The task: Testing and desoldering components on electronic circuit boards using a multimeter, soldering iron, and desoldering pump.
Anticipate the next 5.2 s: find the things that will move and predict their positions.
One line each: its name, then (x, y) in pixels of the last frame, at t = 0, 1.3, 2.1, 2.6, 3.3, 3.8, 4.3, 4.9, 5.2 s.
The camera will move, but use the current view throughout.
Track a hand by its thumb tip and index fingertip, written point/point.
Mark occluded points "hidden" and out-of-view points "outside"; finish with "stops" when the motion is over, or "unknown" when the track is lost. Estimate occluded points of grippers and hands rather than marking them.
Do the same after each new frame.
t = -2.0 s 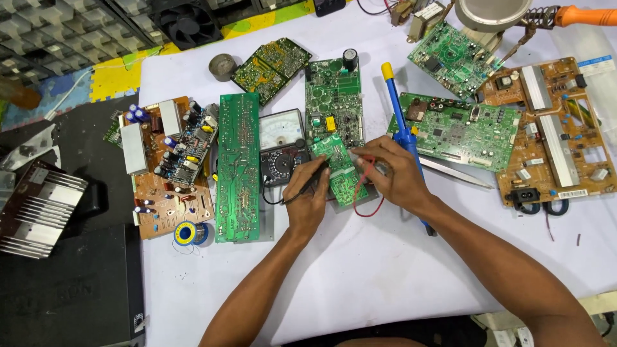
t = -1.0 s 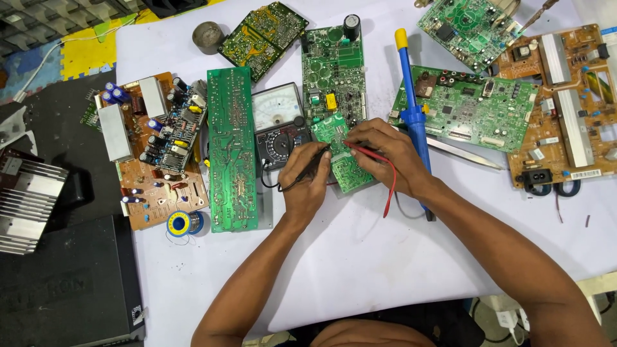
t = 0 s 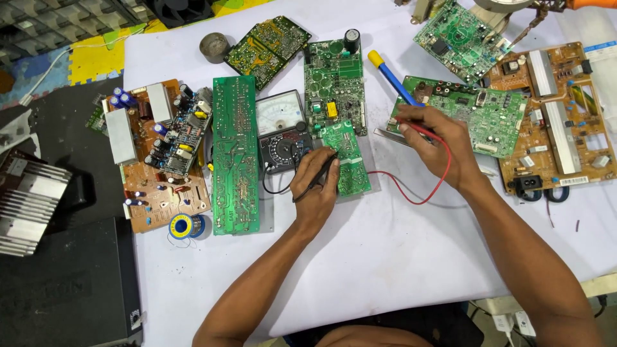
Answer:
red multimeter probe: (416, 127) (381, 139) (371, 148) (375, 149) (379, 146) (375, 148) (375, 151) (379, 144) (375, 148)
blue desoldering pump with yellow cap: (415, 106) (396, 35) stops
right hand: (399, 128)/(397, 119) (362, 136)/(360, 128) (354, 147)/(351, 136) (355, 148)/(353, 138) (360, 144)/(358, 135) (358, 144)/(354, 138) (358, 147)/(355, 141) (362, 142)/(359, 135) (358, 148)/(356, 140)

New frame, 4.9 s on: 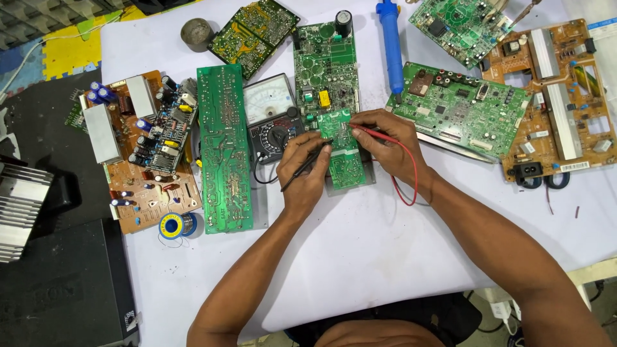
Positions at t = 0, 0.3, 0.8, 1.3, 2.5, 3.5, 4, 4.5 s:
red multimeter probe: (372, 132) (368, 137) (372, 136) (369, 140) (366, 141) (366, 143) (365, 141) (367, 138)
right hand: (354, 131)/(351, 124) (350, 137)/(348, 129) (353, 138)/(350, 130) (351, 142)/(350, 132) (346, 143)/(347, 133) (346, 148)/(346, 138) (347, 142)/(346, 133) (349, 140)/(347, 131)

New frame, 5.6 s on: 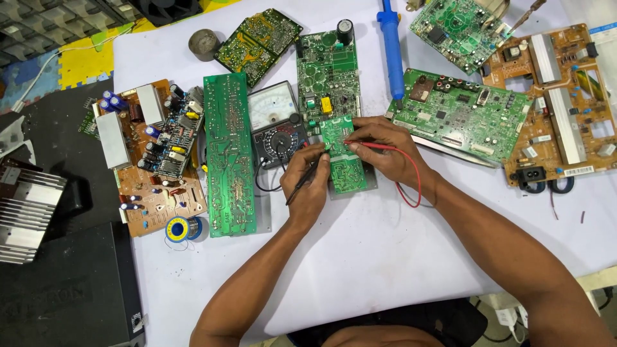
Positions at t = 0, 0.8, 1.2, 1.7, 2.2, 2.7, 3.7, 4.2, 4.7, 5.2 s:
black multimeter probe: (306, 177) (305, 178) (305, 177) (305, 183) (312, 177) (305, 172) (306, 173) (313, 174) (309, 164) (307, 163)
left hand: (324, 155)/(323, 153) (325, 157)/(323, 155) (325, 155)/(323, 153) (324, 159)/(321, 153) (333, 155)/(330, 148) (327, 152)/(325, 146) (328, 154)/(327, 150) (338, 156)/(332, 146) (333, 151)/(329, 145) (333, 148)/(329, 139)
right hand: (349, 146)/(349, 139) (353, 149)/(350, 140) (351, 148)/(348, 140) (346, 150)/(339, 146) (355, 139)/(351, 126) (349, 147)/(348, 136) (351, 148)/(349, 140) (359, 141)/(357, 134) (358, 142)/(356, 137) (357, 141)/(357, 132)

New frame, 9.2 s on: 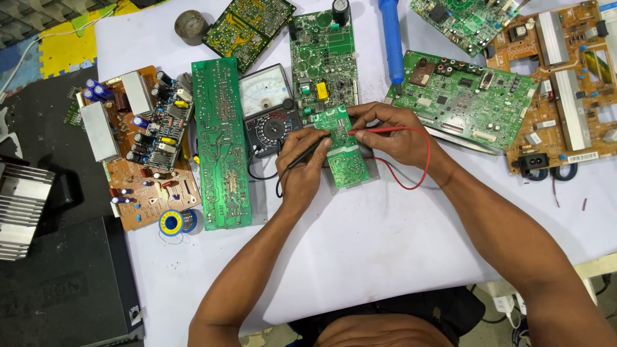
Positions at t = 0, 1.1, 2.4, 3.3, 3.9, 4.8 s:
right hand: (357, 135)/(355, 128) (355, 134)/(352, 128) (353, 129)/(352, 122) (352, 131)/(350, 122) (356, 137)/(353, 128) (349, 145)/(346, 134)

